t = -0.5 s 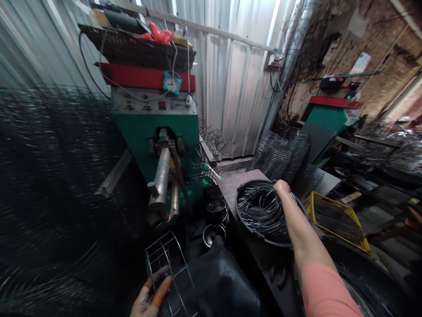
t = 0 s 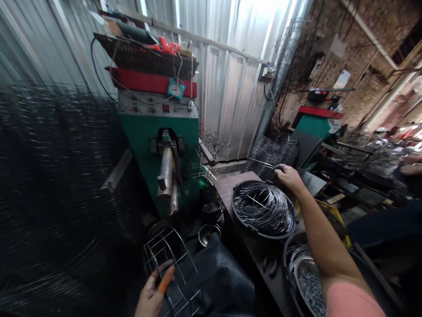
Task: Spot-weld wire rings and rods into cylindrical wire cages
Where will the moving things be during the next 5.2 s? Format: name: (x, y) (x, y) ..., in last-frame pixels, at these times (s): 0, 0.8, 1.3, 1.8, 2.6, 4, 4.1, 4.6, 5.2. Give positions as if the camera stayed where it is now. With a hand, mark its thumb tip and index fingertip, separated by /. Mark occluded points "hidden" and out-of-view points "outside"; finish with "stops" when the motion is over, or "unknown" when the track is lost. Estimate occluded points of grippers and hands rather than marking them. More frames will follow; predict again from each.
curved wire cage: (173, 273) (146, 255) (154, 243) (158, 239) (160, 238) (155, 233) (156, 231) stops
wire ring: (262, 172) (189, 218) (185, 227) (187, 224) (183, 222) (177, 220) (177, 220) (178, 216) (179, 215)
left hand: (174, 272)/(171, 264) (145, 239)/(145, 237) (152, 230)/(152, 230) (157, 226)/(156, 227) (158, 221)/(157, 223) (155, 218)/(153, 221) (155, 218)/(154, 221) (156, 215)/(154, 217) (156, 211)/(154, 215)
right hand: (274, 170)/(271, 169) (204, 200)/(202, 200) (198, 206)/(197, 207) (198, 203)/(198, 205) (197, 201)/(198, 202) (187, 208)/(186, 209) (188, 208)/(186, 209) (187, 204)/(186, 206) (185, 202)/(185, 204)

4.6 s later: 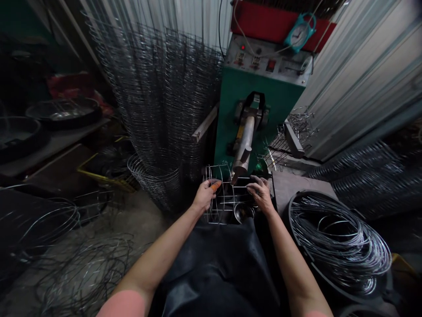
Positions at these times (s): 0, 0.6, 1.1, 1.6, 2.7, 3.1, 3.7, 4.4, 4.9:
curved wire cage: (220, 195) (218, 195) (193, 228) (216, 250) (219, 210) (219, 205) (222, 205) (221, 201) (221, 196)
wire ring: (237, 194) (238, 193) (240, 218) (252, 215) (242, 203) (241, 198) (242, 197) (241, 193) (240, 189)
left hand: (223, 183)/(219, 182) (223, 179)/(219, 180) (188, 210)/(189, 208) (188, 221)/(206, 226) (218, 204)/(213, 194) (221, 194)/(215, 191) (223, 189)/(217, 189) (223, 188)/(215, 187) (222, 182)/(215, 182)
right hand: (249, 187)/(246, 187) (247, 184)/(245, 185) (281, 218)/(282, 202) (239, 281)/(231, 274) (247, 194)/(247, 190) (241, 187)/(242, 189) (241, 183)/(242, 185) (247, 188)/(249, 192) (246, 182)/(248, 187)

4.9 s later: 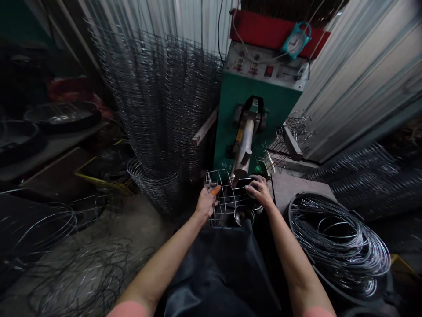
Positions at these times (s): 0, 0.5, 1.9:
curved wire cage: (221, 199) (220, 198) (217, 306)
wire ring: (240, 192) (241, 193) (227, 223)
left hand: (222, 185)/(215, 185) (223, 185)/(216, 185) (222, 197)/(224, 190)
right hand: (245, 185)/(248, 190) (243, 187)/(247, 192) (248, 200)/(243, 197)

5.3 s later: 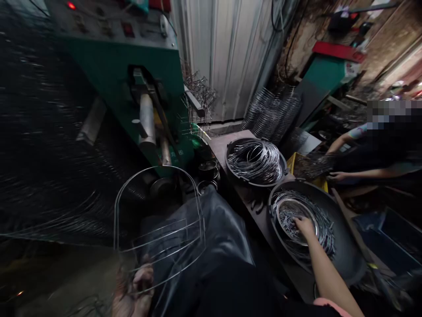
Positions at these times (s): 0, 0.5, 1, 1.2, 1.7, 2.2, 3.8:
curved wire cage: (165, 251) (155, 257) (142, 230) (147, 226) (143, 218) (144, 212) (139, 207)
wire ring: (157, 198) (166, 202) (163, 190) (164, 188) (162, 182) (161, 179) (152, 178)
short metal rod: hidden hidden hidden (188, 186) (171, 174) (170, 169) hidden
left hand: (131, 271)/(142, 261) (137, 264)/(132, 263) (141, 236)/(130, 235) (145, 231)/(137, 230) (141, 221)/(133, 222) (142, 214)/(135, 216) (137, 203)/(129, 208)
right hand: (293, 217)/(291, 219) (276, 202)/(276, 203) (219, 210)/(221, 210) (192, 186)/(196, 190) (169, 173)/(175, 180) (169, 168)/(175, 175) (173, 198)/(172, 202)

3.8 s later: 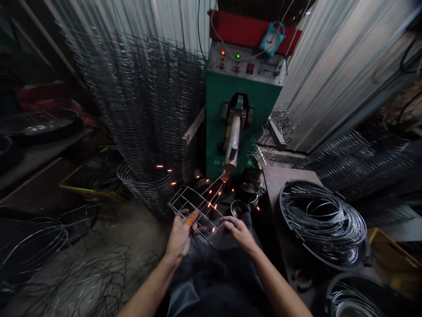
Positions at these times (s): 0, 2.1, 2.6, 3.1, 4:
curved wire cage: (196, 215) (207, 231) (203, 233) (198, 223) (199, 216)
wire ring: (214, 193) (233, 209) (229, 208) (225, 196) (220, 190)
short metal rod: hidden hidden (242, 213) (231, 194) (227, 182)
left hand: (199, 213)/(189, 210) (198, 226)/(192, 224) (197, 237)/(188, 225) (189, 221)/(184, 215) (192, 208)/(186, 207)

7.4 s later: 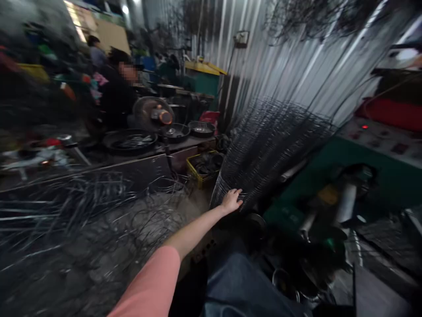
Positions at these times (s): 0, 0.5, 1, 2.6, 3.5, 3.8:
curved wire cage: hidden (241, 176) (278, 265) (275, 276) (269, 250) (262, 260)
left hand: (241, 202)/(241, 191) (239, 176)/(234, 176) (260, 208)/(257, 213) (278, 266)/(276, 250) (289, 254)/(280, 249) (281, 261)/(272, 259)

